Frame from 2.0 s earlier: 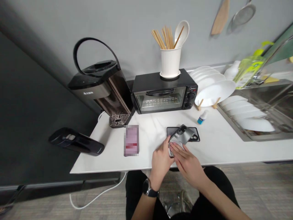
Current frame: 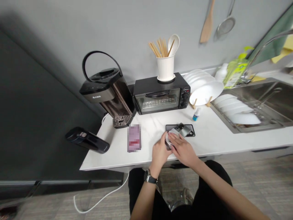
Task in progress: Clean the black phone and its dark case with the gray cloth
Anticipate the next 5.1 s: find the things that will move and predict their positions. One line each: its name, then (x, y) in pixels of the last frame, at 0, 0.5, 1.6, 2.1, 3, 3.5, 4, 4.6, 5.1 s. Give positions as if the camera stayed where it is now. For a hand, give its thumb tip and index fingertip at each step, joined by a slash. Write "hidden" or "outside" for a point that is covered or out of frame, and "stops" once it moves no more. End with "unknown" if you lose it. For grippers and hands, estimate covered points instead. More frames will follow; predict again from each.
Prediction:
black phone: (179, 133) (176, 135) (177, 142) (184, 138) (178, 141) (182, 138) (175, 139) (178, 139) (177, 138)
gray cloth: (172, 134) (190, 128) (181, 135) (166, 145) (178, 136) (162, 145) (177, 135) (182, 133) (173, 143)
left hand: (171, 147)/(166, 132) (172, 147)/(163, 129) (171, 146)/(172, 147) stops
right hand: (173, 144)/(168, 134) (190, 133)/(188, 126) (182, 137)/(182, 138) (168, 146)/(166, 142) (182, 133)/(182, 137) (166, 148)/(161, 141) (178, 133)/(176, 136) (185, 128)/(185, 133) (174, 143)/(171, 139)

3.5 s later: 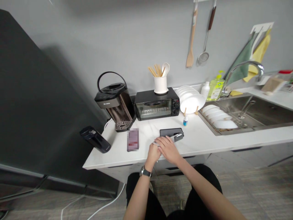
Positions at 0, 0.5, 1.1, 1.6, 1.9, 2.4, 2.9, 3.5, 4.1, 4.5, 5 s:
black phone: (174, 139) (168, 139) (170, 139) (169, 139) (169, 140) (168, 142) (174, 137) (167, 141) (170, 140) stops
gray cloth: (157, 144) (169, 136) (173, 134) (165, 142) (171, 133) (169, 140) (157, 140) (168, 138) (172, 136) (163, 144) (176, 134)
left hand: (161, 146)/(164, 147) (165, 145)/(165, 147) (165, 144)/(165, 146) (164, 146)/(165, 147) (165, 144)/(165, 146) (165, 145)/(165, 146) (161, 146)/(163, 148) (164, 145)/(164, 147) (166, 144)/(165, 145) (161, 147)/(164, 147) (166, 144)/(166, 142)
right hand: (159, 146)/(156, 140) (169, 133)/(168, 137) (176, 130)/(176, 135) (166, 141)/(164, 139) (173, 129)/(174, 134) (170, 138)/(169, 137) (160, 144)/(155, 139) (169, 134)/(168, 136) (175, 132)/(175, 136) (164, 144)/(161, 141) (181, 132)/(179, 136)

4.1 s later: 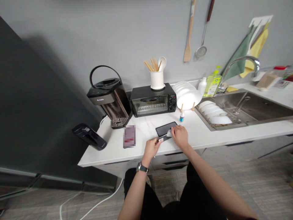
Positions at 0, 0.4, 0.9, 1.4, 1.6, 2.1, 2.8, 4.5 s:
black phone: (166, 137) (169, 136) (166, 136) (169, 133) (172, 131) hidden hidden hidden
gray cloth: (169, 133) (159, 141) (173, 131) (174, 129) (178, 129) (166, 129) hidden hidden
left hand: (162, 141)/(162, 141) (158, 143)/(161, 143) (162, 140)/(162, 138) (171, 135)/(172, 133) (174, 133)/(174, 131) (167, 132)/(169, 135) (167, 130)/(168, 133) unknown
right hand: (171, 128)/(171, 132) (161, 140)/(158, 137) (177, 128)/(176, 132) (179, 126)/(172, 129) (183, 125)/(173, 128) (168, 124)/(167, 128) (164, 123)/(165, 126) (163, 124)/(163, 127)

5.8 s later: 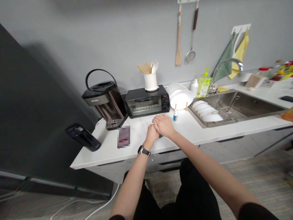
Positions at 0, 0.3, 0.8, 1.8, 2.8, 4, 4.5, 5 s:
black phone: (160, 125) (160, 126) (160, 127) (160, 129) (159, 131) (155, 131) (168, 131) (172, 131)
gray cloth: (162, 122) (162, 122) (161, 121) (158, 123) hidden (151, 125) (178, 121) (153, 134)
left hand: (159, 127)/(161, 126) (159, 126)/(161, 129) (165, 129)/(164, 130) (165, 129)/(163, 131) (164, 130)/(163, 132) (165, 134)/(164, 136) (166, 134)/(164, 136) (161, 136)/(163, 138)
right hand: (155, 121)/(155, 123) (156, 121)/(157, 122) (163, 114)/(164, 119) (156, 119)/(158, 121) (152, 122)/(154, 122) (155, 125)/(153, 125) (174, 118)/(175, 125) (151, 135)/(150, 131)

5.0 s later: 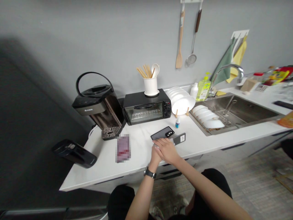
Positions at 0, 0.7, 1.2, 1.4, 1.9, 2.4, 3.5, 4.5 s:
gray cloth: (156, 146) (172, 141) (178, 138) (181, 136) (179, 139) (170, 141) hidden (170, 140)
left hand: (163, 146)/(166, 149) (168, 146)/(170, 148) (166, 147)/(169, 148) (170, 146)/(171, 145) (170, 146)/(171, 147) (168, 146)/(170, 148) (165, 146)/(168, 149) (167, 145)/(169, 146)
right hand: (155, 148)/(153, 143) (171, 139)/(170, 139) (166, 143)/(163, 140) (181, 133)/(180, 139) (178, 134)/(177, 139) (171, 139)/(169, 140) (160, 146)/(157, 142) (170, 137)/(171, 141)

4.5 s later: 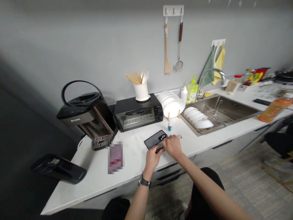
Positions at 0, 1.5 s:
left hand: (161, 150)/(162, 151) (164, 145)/(165, 143)
right hand: (163, 141)/(164, 145) (171, 139)/(162, 138)

